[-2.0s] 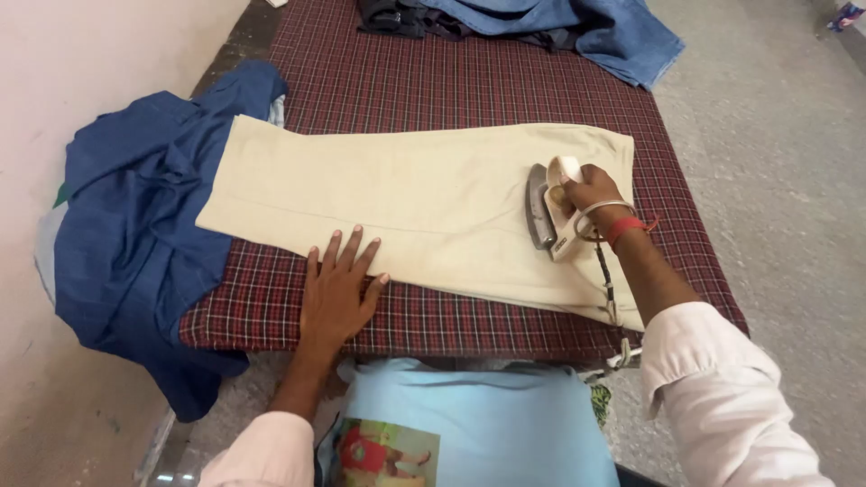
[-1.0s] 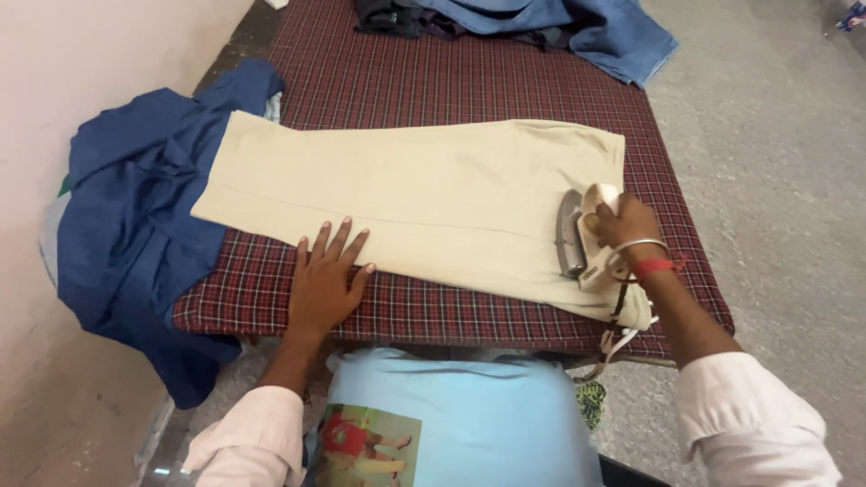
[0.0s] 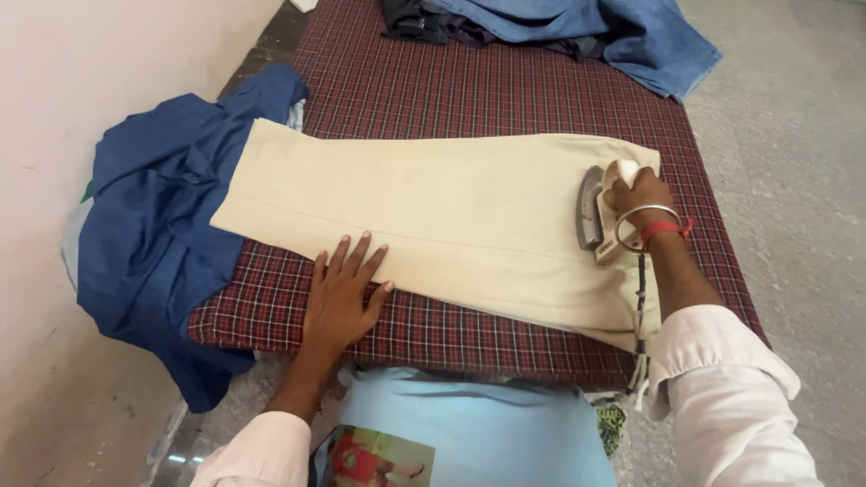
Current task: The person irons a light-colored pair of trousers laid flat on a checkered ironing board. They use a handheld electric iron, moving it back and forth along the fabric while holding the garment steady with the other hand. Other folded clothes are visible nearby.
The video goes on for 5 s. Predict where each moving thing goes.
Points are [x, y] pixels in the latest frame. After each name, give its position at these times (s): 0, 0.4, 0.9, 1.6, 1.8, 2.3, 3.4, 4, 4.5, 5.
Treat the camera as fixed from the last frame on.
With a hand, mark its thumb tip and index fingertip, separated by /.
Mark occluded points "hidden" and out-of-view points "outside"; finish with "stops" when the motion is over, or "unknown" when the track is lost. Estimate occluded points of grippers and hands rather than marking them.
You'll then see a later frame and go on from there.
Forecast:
cream and steel electric iron: [608, 210] [645, 214] [582, 293] [553, 297] [512, 286] [552, 312] [562, 310] [569, 291] [596, 239] [606, 267]
left hand: [390, 284]/[384, 247] [435, 317]/[434, 272] [495, 353]/[513, 314] [487, 340]/[479, 308] [484, 338]/[478, 306] [477, 332]/[466, 320] [476, 331]/[466, 326] [478, 332]/[467, 327] [479, 332]/[469, 324] [489, 344]/[490, 308]
right hand: [616, 181]/[636, 182] [663, 184]/[669, 183] [577, 278]/[586, 257] [549, 286]/[554, 271] [510, 272]/[519, 261] [552, 301]/[555, 284] [560, 295]/[564, 282] [570, 267]/[589, 260] [595, 207]/[625, 217] [620, 234]/[638, 217]

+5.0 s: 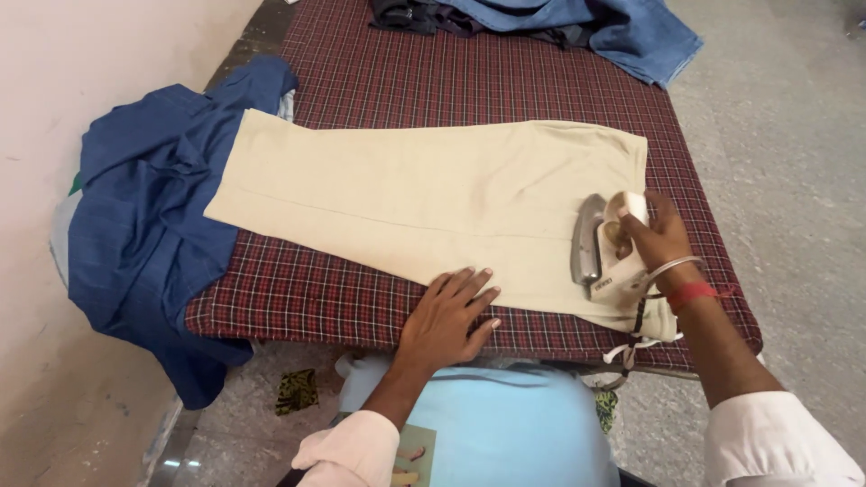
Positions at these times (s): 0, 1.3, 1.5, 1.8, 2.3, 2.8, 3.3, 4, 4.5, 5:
cream and steel electric iron: [608, 246] [604, 194] [610, 180] [606, 169] [571, 218] [573, 186] [574, 173] [584, 171] [580, 168] [577, 185]
left hand: [496, 321]/[496, 287] [495, 320]/[491, 289] [494, 318]/[490, 284] [497, 313]/[493, 279] [500, 322]/[497, 289] [499, 318]/[493, 280] [480, 188]/[475, 156] [346, 168]/[339, 140] [282, 128]/[267, 101] [434, 281]/[435, 241]
right hand: [621, 213]/[638, 196] [619, 161]/[636, 139] [629, 146]/[642, 129] [622, 136]/[632, 116] [582, 177]/[602, 161] [588, 144]/[606, 132] [588, 136]/[605, 118] [595, 137]/[612, 119] [592, 137]/[605, 116] [579, 144]/[593, 126]

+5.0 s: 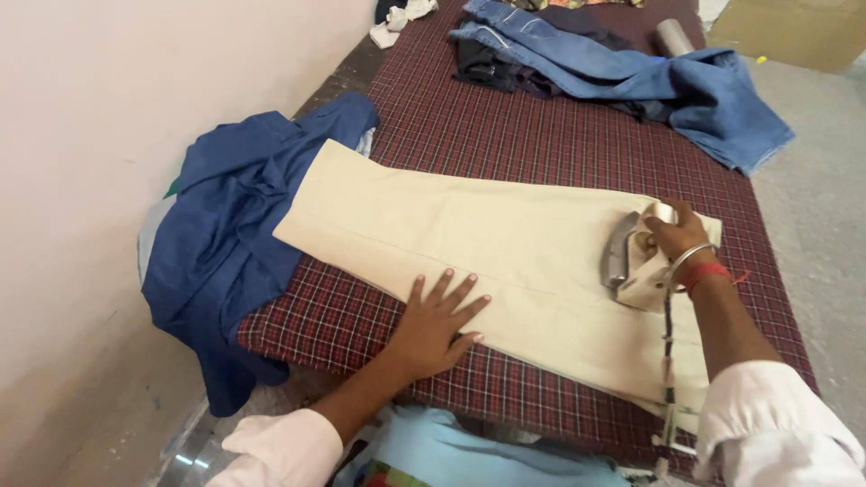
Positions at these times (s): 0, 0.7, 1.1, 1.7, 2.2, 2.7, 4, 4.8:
cream and steel electric iron: [637, 257] [587, 235] [575, 261] [567, 226] [541, 255] [534, 222] [506, 223] [485, 214]
left hand: [480, 336]/[486, 295] [474, 327]/[484, 289] [475, 329]/[483, 292] [475, 323]/[485, 286] [463, 331]/[473, 290] [459, 323]/[468, 291] [459, 312]/[455, 305] [453, 314]/[451, 305]
right hand: [645, 217]/[661, 200] [603, 204]/[616, 191] [582, 226]/[596, 209] [580, 187]/[596, 176] [549, 215]/[562, 200] [545, 182]/[563, 169] [514, 180]/[531, 167] [490, 172]/[508, 157]

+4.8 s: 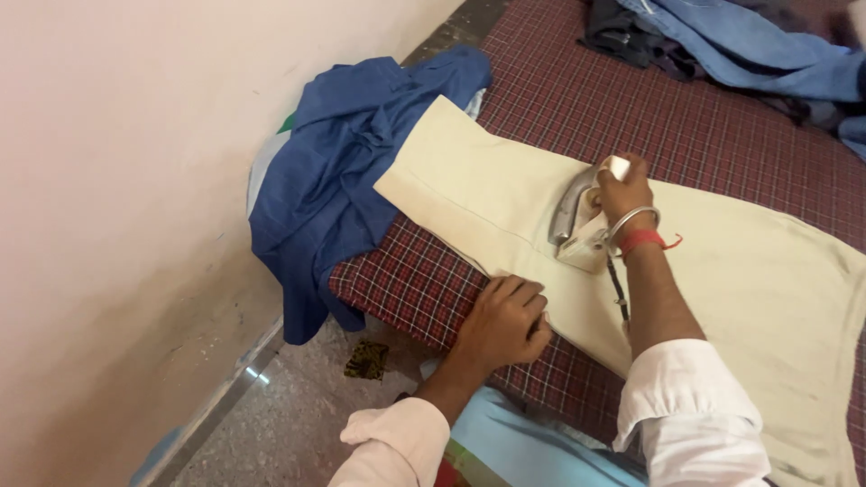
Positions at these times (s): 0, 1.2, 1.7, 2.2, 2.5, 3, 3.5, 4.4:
cream and steel electric iron: [585, 214] [564, 207] [546, 229] [536, 192] [531, 203] [514, 206] [507, 178] [485, 173]
right hand: [603, 169]/[626, 155] [576, 165]/[591, 149] [556, 190]/[570, 170] [544, 147]/[558, 128] [541, 161]/[555, 143] [520, 164]/[535, 144] [515, 136]/[528, 117] [487, 129]/[497, 112]

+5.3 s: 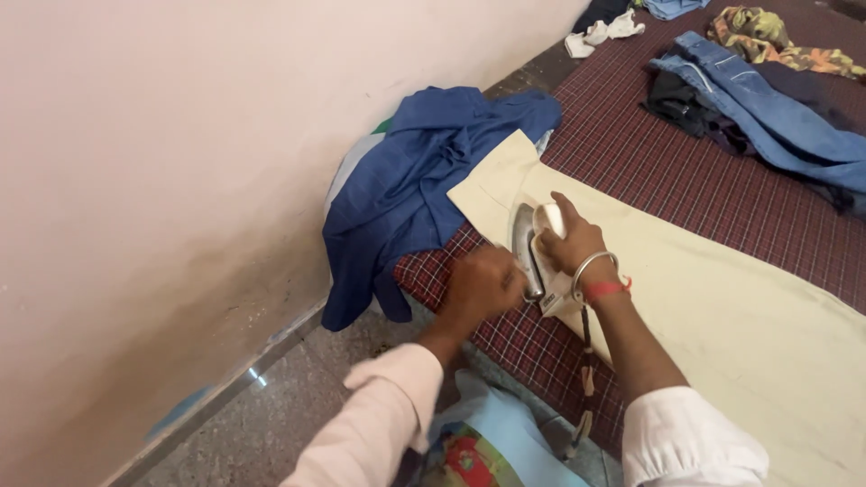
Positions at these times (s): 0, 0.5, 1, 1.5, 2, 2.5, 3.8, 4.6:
cream and steel electric iron: [543, 254] [529, 224] [527, 180] [518, 199] [522, 172] [500, 221] [483, 219] [571, 298]
left hand: [517, 272]/[514, 272] [472, 223]/[470, 197] [469, 223]/[468, 196] [467, 226]/[462, 198] [464, 225]/[462, 195] [463, 234]/[455, 190] [453, 222]/[446, 193] [450, 224]/[444, 205]
right hand: [544, 233]/[555, 193] [534, 197]/[538, 167] [536, 155]/[545, 129] [525, 174]/[532, 146] [532, 147]/[538, 123] [501, 200]/[502, 168] [481, 198]/[479, 167] [569, 282]/[570, 246]

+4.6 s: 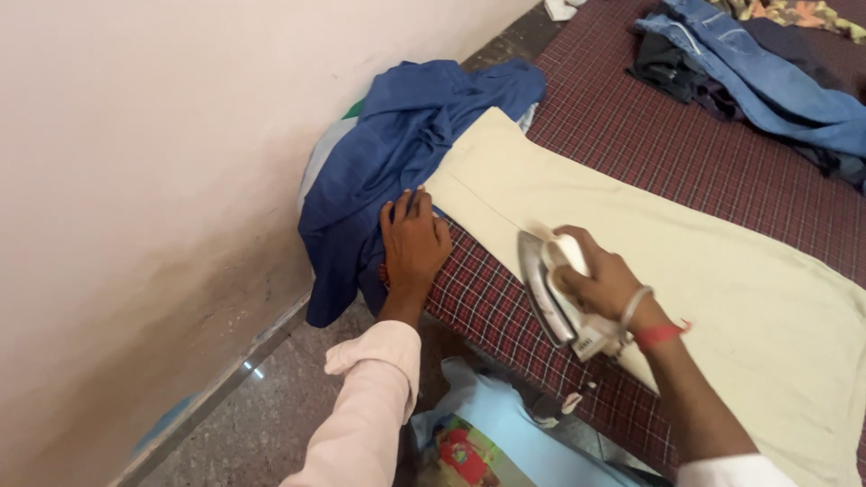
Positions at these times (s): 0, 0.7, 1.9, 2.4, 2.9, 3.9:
cream and steel electric iron: [562, 288] [557, 297] [504, 261] [498, 259] [634, 357] [650, 244]
right hand: [559, 272]/[559, 234] [555, 282]/[556, 241] [505, 249]/[492, 209] [497, 247]/[492, 200] [628, 330]/[649, 298] [665, 228]/[687, 195]

